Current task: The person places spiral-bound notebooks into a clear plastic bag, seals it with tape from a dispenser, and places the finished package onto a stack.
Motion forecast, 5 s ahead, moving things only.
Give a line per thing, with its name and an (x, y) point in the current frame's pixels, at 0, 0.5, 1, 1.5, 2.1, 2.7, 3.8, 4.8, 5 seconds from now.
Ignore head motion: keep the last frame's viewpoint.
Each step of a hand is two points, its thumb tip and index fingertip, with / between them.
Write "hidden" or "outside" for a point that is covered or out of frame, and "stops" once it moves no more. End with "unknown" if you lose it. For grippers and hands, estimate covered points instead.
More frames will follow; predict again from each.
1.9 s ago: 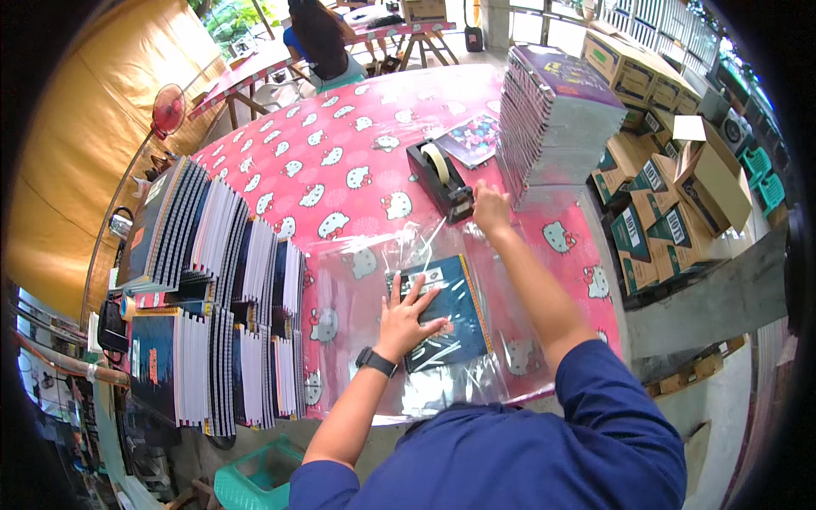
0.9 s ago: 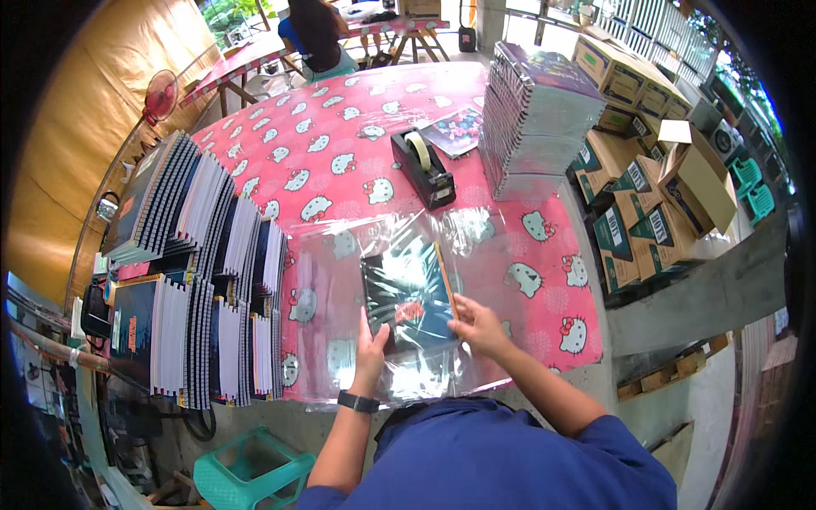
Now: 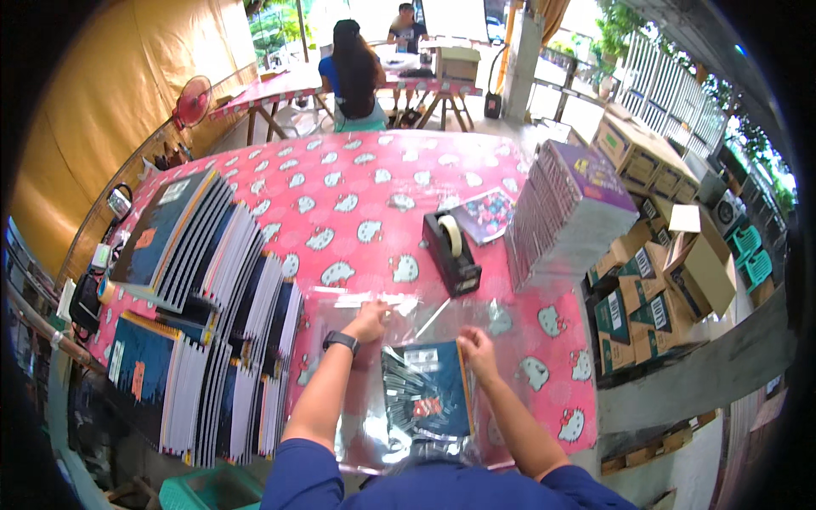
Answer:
left hand: (382, 325)/(392, 314) (389, 356)/(385, 348) (395, 350)/(395, 350) (400, 346)/(393, 343) (399, 337)/(400, 342) (408, 330)/(405, 332) (401, 340)/(397, 343) (404, 350)/(402, 347) (398, 349)/(392, 344)
right hand: (459, 338)/(461, 330) (439, 346)/(439, 339) (426, 347)/(428, 346) (431, 339)/(433, 342) (420, 327)/(432, 338) (406, 314)/(411, 324) (432, 338)/(436, 336) (408, 323)/(420, 309) (409, 329)/(415, 320)

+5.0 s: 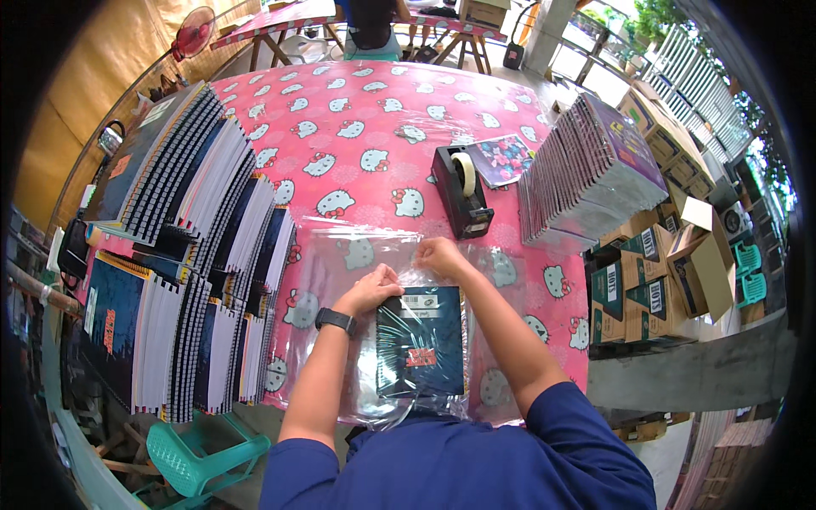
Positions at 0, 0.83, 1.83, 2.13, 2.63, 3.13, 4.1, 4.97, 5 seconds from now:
plastic-wrapped bundle of spiral notebooks: (420, 342) (421, 340) (424, 341) (426, 337) (431, 311) (427, 307) (436, 326) (419, 325) (418, 324)
left hand: (402, 287)/(396, 281) (420, 322)/(417, 295) (422, 318)/(408, 278) (418, 306)/(398, 276) (372, 337)/(367, 303) (402, 341)/(379, 274) (417, 368)/(411, 361) (411, 382)/(420, 323) (409, 382)/(418, 324)
right hand: (416, 266)/(423, 257) (467, 246)/(467, 241) (416, 272)/(433, 280) (451, 314)/(480, 301) (483, 337)/(492, 297) (452, 338)/(468, 280) (458, 344)/(451, 314) (446, 361)/(422, 318) (445, 347)/(424, 304)

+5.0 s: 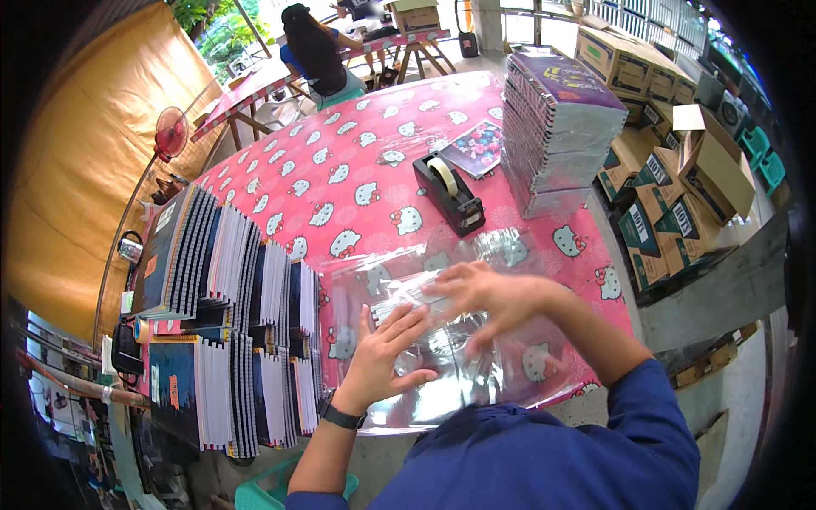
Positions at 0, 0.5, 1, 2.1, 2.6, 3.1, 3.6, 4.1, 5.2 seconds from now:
left hand: (438, 376)/(432, 321) (437, 376)/(436, 328) (438, 375)/(437, 327) (418, 292)/(410, 280) (416, 323)/(414, 311) (420, 320)/(410, 301) (423, 290)/(416, 287) (437, 362)/(438, 359) (446, 363)/(415, 346)
right hand: (463, 335)/(434, 303) (464, 195)/(474, 198) (455, 231)/(462, 232) (440, 274)/(428, 251) (452, 320)/(438, 304) (454, 302)/(447, 295) (435, 292)/(438, 273) (457, 354)/(460, 349) (485, 213)/(488, 219)

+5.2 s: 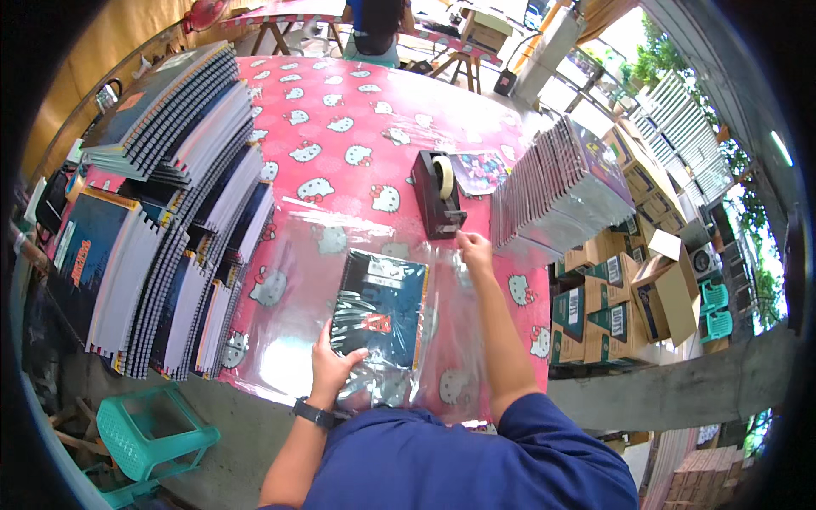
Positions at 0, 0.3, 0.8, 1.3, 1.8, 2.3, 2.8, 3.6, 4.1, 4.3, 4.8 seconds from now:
plastic-wrapped bundle of spiral notebooks: (380, 310) (373, 312) (400, 317) (596, 287) (604, 148) (614, 153) stops
bundle of blue spiral notebooks: (102, 268) (102, 268) (102, 268) (102, 268) (102, 268) (102, 268) (102, 268) (189, 408) (389, 374) (380, 360) (375, 312)
left hand: (364, 352)/(337, 324) (363, 350)/(333, 319) (378, 338)/(370, 325) (537, 259)/(542, 217) (577, 126)/(565, 125) (540, 227)/(541, 205) (58, 331)/(55, 307) (168, 448)/(156, 399) (356, 395)/(343, 343) (367, 393)/(356, 351) (364, 303)/(362, 307)
right hand: (455, 229)/(454, 235) (391, 301)/(397, 303) (423, 302)/(434, 294) (618, 346)/(603, 319) (631, 179)/(621, 182) (592, 222)/(614, 210) (185, 212)/(196, 188) (264, 423)/(241, 356) (408, 391)/(418, 346) (402, 383)/(417, 338) (468, 292)/(471, 293)

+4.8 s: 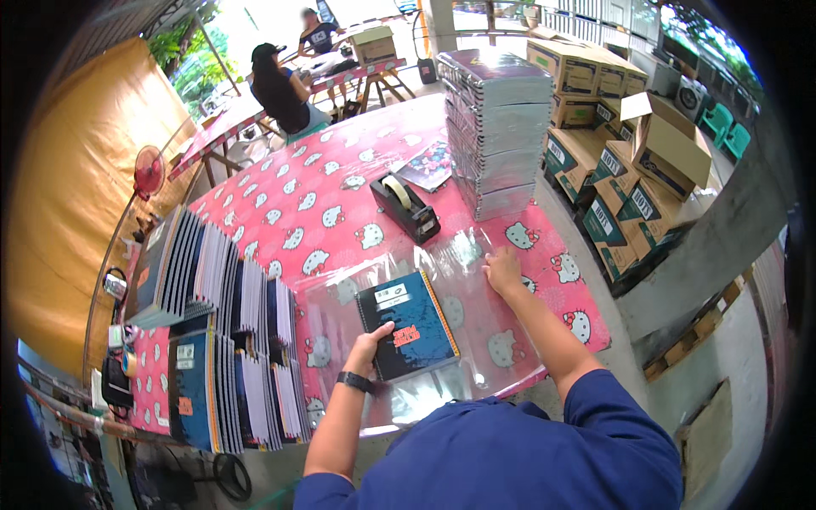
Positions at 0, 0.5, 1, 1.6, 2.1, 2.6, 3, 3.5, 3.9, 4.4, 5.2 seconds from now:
clear plastic wrapping sheet: (427, 325) (429, 330) (438, 324) (400, 341) (406, 337) (398, 339) (406, 336) (389, 342) (390, 341) (389, 343) (397, 336)
left hand: (394, 324)/(397, 329) (382, 333)/(364, 330) (391, 334)/(376, 323) (366, 293)/(322, 286) (419, 333)/(365, 319) (399, 337)/(363, 317) (408, 328)/(374, 320) (351, 356)/(328, 344) (344, 350)/(334, 345) (351, 345)/(349, 335) (387, 308)/(380, 291)
right hand: (481, 266)/(485, 265) (500, 305)/(504, 298) (506, 306)/(511, 297) (410, 357)/(401, 347) (415, 251)/(425, 251) (433, 318)/(436, 310) (435, 326)/(441, 311) (415, 335)/(419, 301) (411, 335)/(415, 301) (401, 323)/(405, 319) (406, 315)/(408, 318)

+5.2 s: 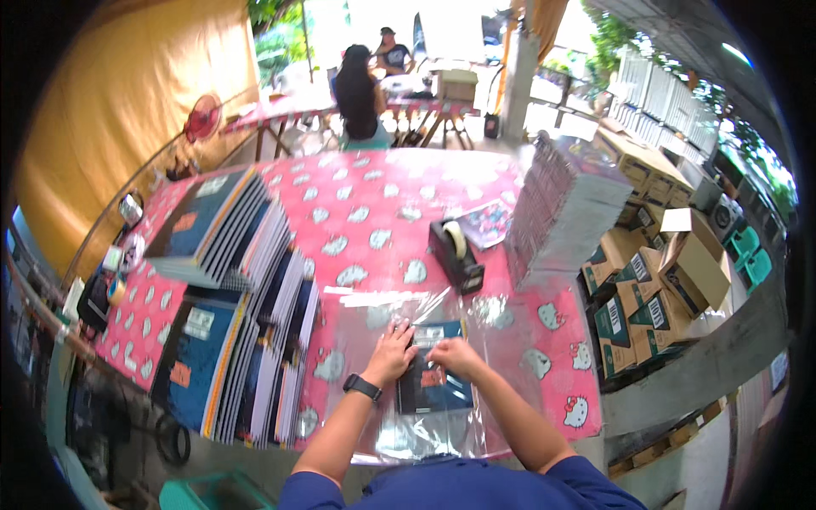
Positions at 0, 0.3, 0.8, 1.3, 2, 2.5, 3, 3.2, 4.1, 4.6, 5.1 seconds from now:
clear plastic wrapping sheet: (414, 374) (423, 363) (433, 367) (434, 372) (431, 374) stops
left hand: (414, 345)/(412, 327) (401, 353)/(405, 333) (409, 383)/(404, 348) unknown
right hand: (429, 356)/(429, 360) (428, 359)/(428, 362) (447, 401)/(435, 344) (430, 399)/(429, 336) (468, 261)/(476, 250) (463, 319)/(472, 309) (472, 384)/(495, 373) (476, 387)/(482, 380) (464, 343)/(471, 335) (449, 324)/(449, 324) (447, 330)/(445, 331)

